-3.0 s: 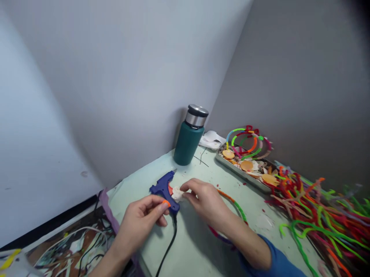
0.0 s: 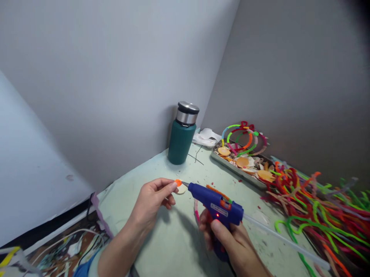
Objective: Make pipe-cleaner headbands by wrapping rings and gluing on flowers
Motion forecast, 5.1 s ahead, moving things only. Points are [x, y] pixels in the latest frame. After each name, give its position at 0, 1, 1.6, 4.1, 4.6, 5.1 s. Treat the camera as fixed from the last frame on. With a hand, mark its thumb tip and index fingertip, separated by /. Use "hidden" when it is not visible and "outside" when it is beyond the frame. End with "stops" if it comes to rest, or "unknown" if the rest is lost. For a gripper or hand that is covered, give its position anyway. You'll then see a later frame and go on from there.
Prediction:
blue hot glue gun: [217, 206] [212, 207] [213, 207] hidden hidden [194, 207]
small orange pom-pom: [178, 182] [177, 183] [176, 183] [172, 182] [171, 182] [167, 179]
left hand: [177, 183]/[178, 186] [177, 184]/[177, 187] [176, 184]/[176, 187] [172, 182]/[173, 187] [171, 182]/[172, 186] [167, 180]/[168, 184]
right hand: [210, 219]/[200, 222] [206, 218]/[199, 228] [204, 220]/[199, 229] unknown

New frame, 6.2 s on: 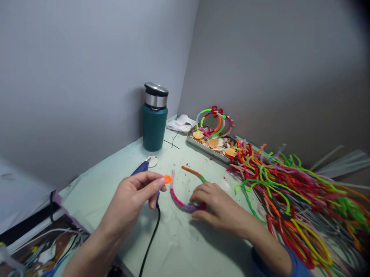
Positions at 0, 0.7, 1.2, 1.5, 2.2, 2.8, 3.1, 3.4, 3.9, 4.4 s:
small orange pom-pom: [167, 179] [200, 170] [210, 180] [212, 183] [211, 188] [213, 187] [198, 166] [198, 166] [203, 172] [206, 172]
multicolored headband with magenta flower: [188, 199] [236, 197] [243, 200] [244, 201] [236, 195] [240, 194] [225, 172] [218, 167] [226, 171] [230, 170]
left hand: [164, 181]/[164, 182] [195, 171]/[196, 173] [197, 179]/[210, 181] [196, 182]/[208, 184] [207, 193]/[213, 190] [207, 189]/[216, 189] [200, 171]/[198, 164] [199, 165]/[196, 161] [207, 173]/[201, 185] [211, 174]/[205, 185]
right hand: [194, 212]/[194, 206] [219, 199]/[205, 190] [217, 202]/[208, 198] [218, 203]/[210, 201] [216, 203]/[210, 197] [217, 199]/[212, 195] [227, 189]/[215, 173] [228, 169]/[223, 170] [236, 163]/[229, 175] [235, 165]/[235, 176]

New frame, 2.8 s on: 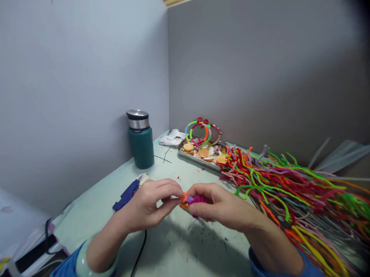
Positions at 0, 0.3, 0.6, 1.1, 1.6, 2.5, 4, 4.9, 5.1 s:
blue hot glue gun: [127, 195] [127, 195] [127, 195] [127, 195] [127, 195] [127, 195] [127, 195] [122, 183] [111, 186]
small orange pom-pom: [184, 198] [174, 179] [174, 179] [176, 184] [178, 184] [166, 182] hidden hidden hidden
multicolored headband with magenta flower: [195, 202] [188, 182] [186, 178] [189, 181] [192, 179] [179, 175] [193, 132] stops
left hand: [178, 201]/[188, 200] [174, 183]/[175, 177] [173, 178]/[175, 174] [178, 185]/[176, 197] [180, 186]/[179, 197] [163, 179]/[167, 185] unknown
right hand: [187, 210]/[186, 207] [197, 199]/[190, 183] [202, 179]/[202, 180] [207, 172]/[205, 184] [207, 174]/[210, 184] [201, 176]/[201, 185] [181, 166]/[181, 173] [127, 207]/[127, 206] [116, 217]/[115, 201]

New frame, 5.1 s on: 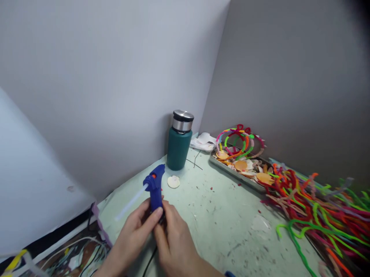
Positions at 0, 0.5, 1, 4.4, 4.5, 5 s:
blue hot glue gun: [155, 187] [150, 185] [156, 196] [148, 197] stops
small white disc: [173, 182] [167, 180] stops
left hand: [161, 207]/[165, 196] [132, 197]/[142, 186] [140, 202]/[145, 196] outside outside outside
right hand: [159, 222]/[157, 204] [174, 189]/[172, 185] [198, 199]/[192, 194] outside outside outside/[325, 272]

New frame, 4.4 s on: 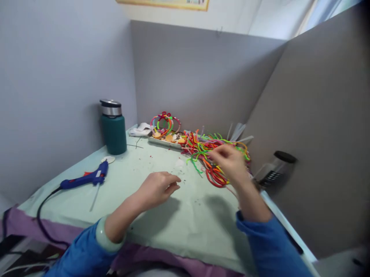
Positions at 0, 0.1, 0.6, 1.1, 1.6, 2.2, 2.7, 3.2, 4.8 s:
pale pink pipe cleaner: [230, 189] [242, 194] [241, 197] stops
green pipe cleaner: [195, 164] [195, 164] [195, 164] [195, 161] [177, 154] [172, 164] [177, 162] [167, 166] [191, 163]
left hand: [177, 186]/[180, 184] [184, 185]/[186, 184] [185, 175]/[185, 178] [185, 173]/[186, 177] [186, 164]/[184, 166] [164, 154]/[164, 151] [177, 159]/[178, 158] [160, 154]/[161, 152] [167, 155]/[163, 152]
right hand: [203, 159]/[203, 160] [197, 167]/[197, 169] [203, 169]/[201, 167] [199, 166]/[199, 165] [183, 171]/[183, 172] [190, 172]/[187, 173] [192, 172]/[188, 172] [184, 177]/[179, 181] [208, 164]/[208, 162]

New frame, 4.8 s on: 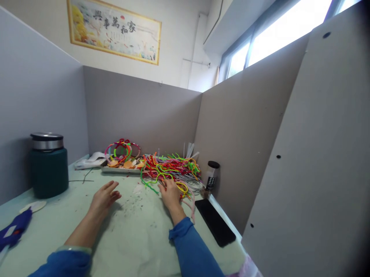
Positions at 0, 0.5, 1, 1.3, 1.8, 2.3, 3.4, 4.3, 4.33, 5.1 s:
green pipe cleaner: [149, 185] [149, 185] [149, 185] [149, 185] [149, 185] [149, 185] [149, 185] [151, 191] [150, 196] [153, 205]
thin metal headband ring: hidden hidden hidden [185, 160] [140, 174] [123, 180] [116, 185] [117, 192] [117, 190] [105, 202]
lime green pipe cleaner: hidden hidden hidden hidden hidden hidden [154, 171] [160, 157] [159, 160] [134, 177]
curved lime green pipe cleaner: hidden hidden hidden hidden hidden hidden [163, 178] [157, 177] [155, 177] [162, 177]
left hand: [119, 183]/[116, 181] [122, 187]/[122, 185] [123, 187]/[123, 185] [124, 186]/[124, 185] [123, 179]/[129, 180] [120, 180]/[122, 180] [133, 181]/[135, 185] [138, 192]/[141, 190] [138, 194]/[141, 190] [134, 184]/[134, 190]
right hand: [163, 183]/[164, 182] [186, 179]/[187, 176] [189, 173]/[187, 173] [189, 161]/[187, 161] [150, 172]/[147, 173] [131, 210]/[128, 211] [128, 199]/[129, 205] [164, 157]/[161, 156] [164, 158]/[161, 157] [149, 187]/[147, 180]

